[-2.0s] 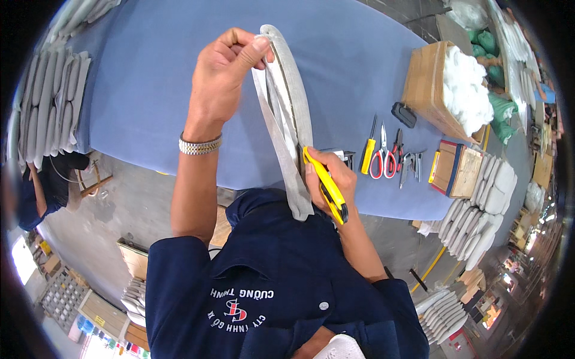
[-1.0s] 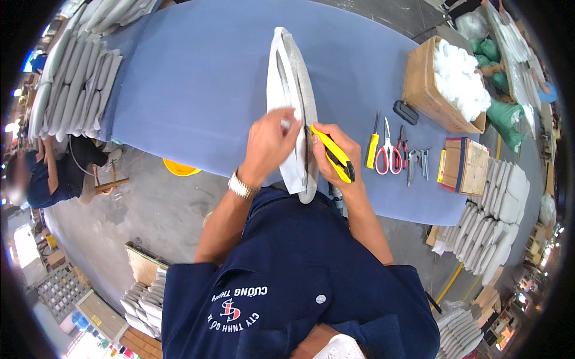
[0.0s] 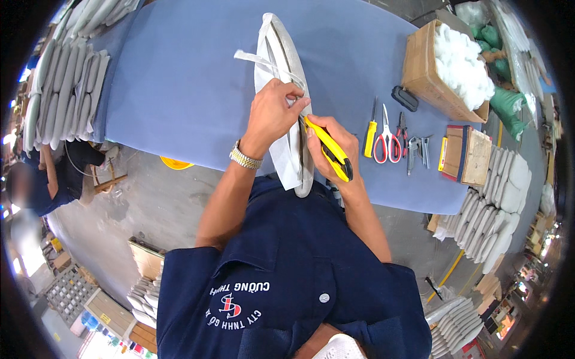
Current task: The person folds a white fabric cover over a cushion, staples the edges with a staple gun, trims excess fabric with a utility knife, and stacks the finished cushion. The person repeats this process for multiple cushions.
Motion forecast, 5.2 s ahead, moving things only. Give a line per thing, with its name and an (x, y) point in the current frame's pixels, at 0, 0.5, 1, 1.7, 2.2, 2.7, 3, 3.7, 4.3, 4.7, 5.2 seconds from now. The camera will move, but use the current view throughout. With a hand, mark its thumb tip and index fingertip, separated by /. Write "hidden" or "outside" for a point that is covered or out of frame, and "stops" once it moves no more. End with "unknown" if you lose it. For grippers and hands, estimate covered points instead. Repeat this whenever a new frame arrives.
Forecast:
grey fabric-covered cushion: (287, 90) (304, 97) (302, 108) (297, 116) (298, 120) (298, 119) (298, 118) (292, 111) stops
yellow utility knife: (330, 150) (345, 151) (347, 191) (344, 201) (346, 208) (344, 214) (343, 217) (344, 216) (348, 219) (348, 218) (345, 222)
thin strip of excess fabric: (268, 65) (296, 62) (302, 63) (333, 109) (339, 106) (339, 106) (349, 106) hidden hidden hidden hidden
left hand: (306, 99)/(297, 94) (318, 92)/(314, 97) (307, 89)/(306, 96) (340, 108)/(330, 112) (343, 104)/(333, 108) (343, 105)/(332, 109) (348, 101)/(339, 106) (305, 184)/(285, 189) (300, 166)/(303, 167) stops
right hand: (312, 131)/(312, 119) (330, 131)/(330, 120) (327, 171)/(329, 159) (325, 181)/(326, 169) (326, 190)/(330, 178) (326, 196)/(329, 182) (324, 198)/(327, 185) (324, 195)/(325, 184) (329, 199)/(331, 186) (328, 197)/(329, 186) (326, 203)/(328, 191)

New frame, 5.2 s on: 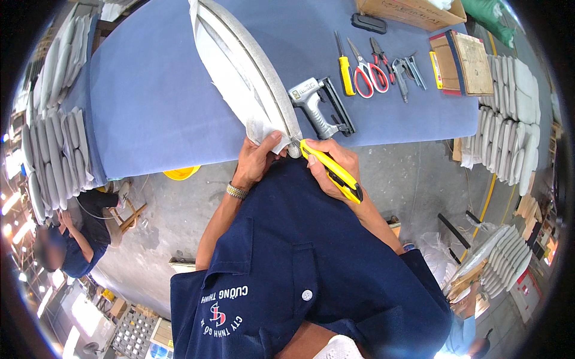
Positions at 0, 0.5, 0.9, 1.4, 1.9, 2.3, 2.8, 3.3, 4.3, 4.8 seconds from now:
grey fabric-covered cushion: (247, 78) (249, 77) (244, 75) (228, 91) (215, 95) (215, 95) (215, 95) (215, 95) (215, 95) (226, 93)
yellow utility knife: (332, 171) (334, 175) (333, 171) (399, 71) (363, 60) stops
thin strip of excess fabric: hidden hidden hidden hidden (218, 141) (206, 150) (183, 162) (174, 190) hidden hidden
left hand: (276, 133)/(281, 129) (274, 134)/(278, 129) (267, 135)/(270, 128) (227, 149)/(227, 142) (196, 142)/(216, 135) (178, 168)/(189, 163) (179, 173)/(181, 173) (172, 196)/(175, 196) (97, 301)/(89, 316) (145, 353)/outside
right hand: (310, 157)/(308, 143) (312, 160)/(310, 147) (310, 160)/(307, 147) (387, 78)/(399, 77) (255, 127)/(244, 112) (229, 137)/(226, 139) (186, 156)/(181, 154) (156, 198)/(152, 192) (287, 140)/(293, 131) (283, 113)/(294, 102)

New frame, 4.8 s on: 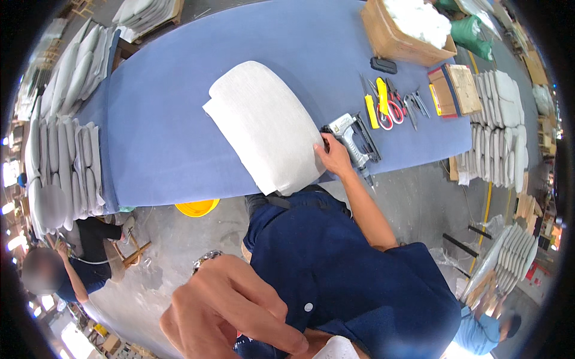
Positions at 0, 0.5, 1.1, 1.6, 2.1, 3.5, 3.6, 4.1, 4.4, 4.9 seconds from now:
grey fabric-covered cushion: (268, 126) (266, 123) (240, 149) (243, 145) (230, 146) (239, 134) (232, 120) (216, 112) stops
yellow-handled screwdriver: (370, 108) (370, 108) (370, 108) (370, 108) (370, 108) (330, 84) (340, 82) (331, 51) (282, 51) (304, 23)
left hand: outside (255, 124)/(239, 109) (227, 217)/(230, 217) (220, 214)/(228, 213) (181, 182)/(178, 187) (242, 179)/(236, 144) (205, 162)/(203, 128) (232, 108)/(214, 90) (231, 112)/(215, 95) (235, 113)/(219, 95)
right hand: (315, 146)/(322, 136) (310, 141)/(318, 137) (265, 195)/(266, 189) (246, 86)/(254, 87) (327, 101)/(327, 96) (326, 80)/(326, 85) (339, 77)/(338, 82) (333, 48)/(327, 54) (284, 42)/(281, 51) (299, 22)/(292, 32)

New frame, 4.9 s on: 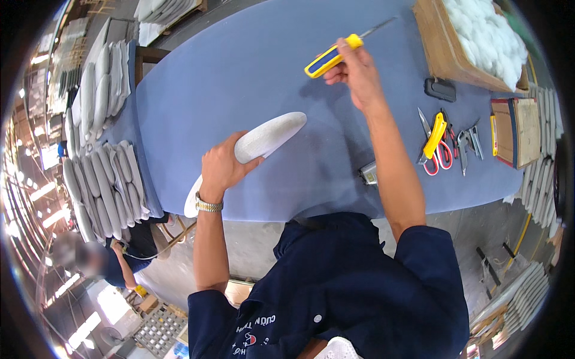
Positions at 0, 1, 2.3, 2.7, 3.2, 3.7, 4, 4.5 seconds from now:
grey fabric-covered cushion: (247, 153) (247, 166) (239, 181) (241, 179) (281, 162) (272, 174) (264, 168) (275, 163)
yellow-handled screwdriver: (340, 53) (339, 58) (367, 128) stops
left hand: (262, 160)/(245, 135) (297, 153)/(276, 130) (225, 205)/(216, 200) (206, 175)/(218, 143) (283, 200)/(257, 171) (275, 199)/(256, 165) (275, 190)/(252, 158) (280, 185)/(260, 156)
right hand: (334, 45)/(328, 55) (326, 57)/(321, 66) (284, 164)/(262, 138) (283, 239)/(278, 195) (323, 199)/(305, 170) (335, 147)/(290, 114) (317, 151)/(290, 130) (328, 72)/(314, 96)

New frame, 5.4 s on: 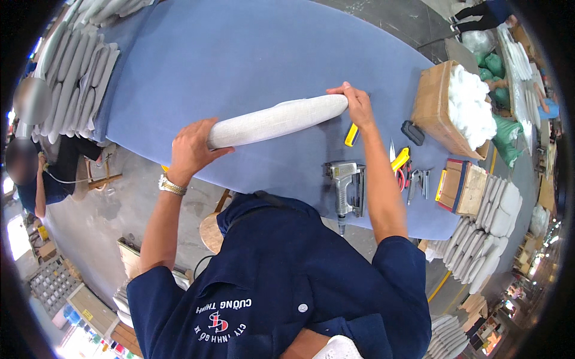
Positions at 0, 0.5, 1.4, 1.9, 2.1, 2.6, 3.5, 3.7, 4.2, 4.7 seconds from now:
grey fabric-covered cushion: (270, 123) (251, 123) (262, 123) (260, 116) (259, 117) (263, 117) (262, 116) (264, 104) (260, 92) (268, 103)
left hand: (232, 148)/(220, 118) (239, 143)/(222, 117) (248, 145)/(233, 114) (326, 110)/(318, 91) (304, 123)/(297, 90) (194, 161)/(179, 140) (287, 128)/(274, 95) (236, 114)/(221, 87) (189, 109)/(193, 118) (193, 117)/(205, 124)
right hand: (344, 86)/(329, 93) (307, 125)/(299, 99) (331, 79)/(329, 79) (348, 74)/(335, 84) (349, 73)/(334, 83) (350, 78)/(334, 85) (350, 82)/(329, 89) (343, 93)/(336, 101) (332, 93)/(329, 93) (354, 81)/(345, 80)

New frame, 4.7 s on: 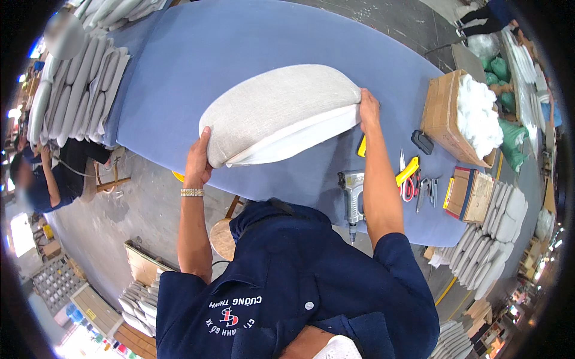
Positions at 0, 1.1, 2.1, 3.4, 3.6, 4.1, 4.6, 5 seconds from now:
grey fabric-covered cushion: (280, 112) (285, 139) (262, 115) (306, 117) (311, 110) (308, 127) (286, 117) (274, 129)
left hand: (206, 126)/(218, 133) (231, 171)/(230, 174) (190, 156)/(192, 154) (284, 199)/(263, 161) (295, 179)/(270, 141) (343, 73)/(331, 53) (278, 148)/(254, 120) (261, 150)/(261, 143)
right hand: (364, 90)/(356, 89) (354, 118)/(352, 118) (287, 218)/(282, 195) (343, 94)/(336, 101) (336, 92)/(335, 102) (329, 101)/(332, 103) (338, 89)/(340, 96) (314, 120)/(314, 116)

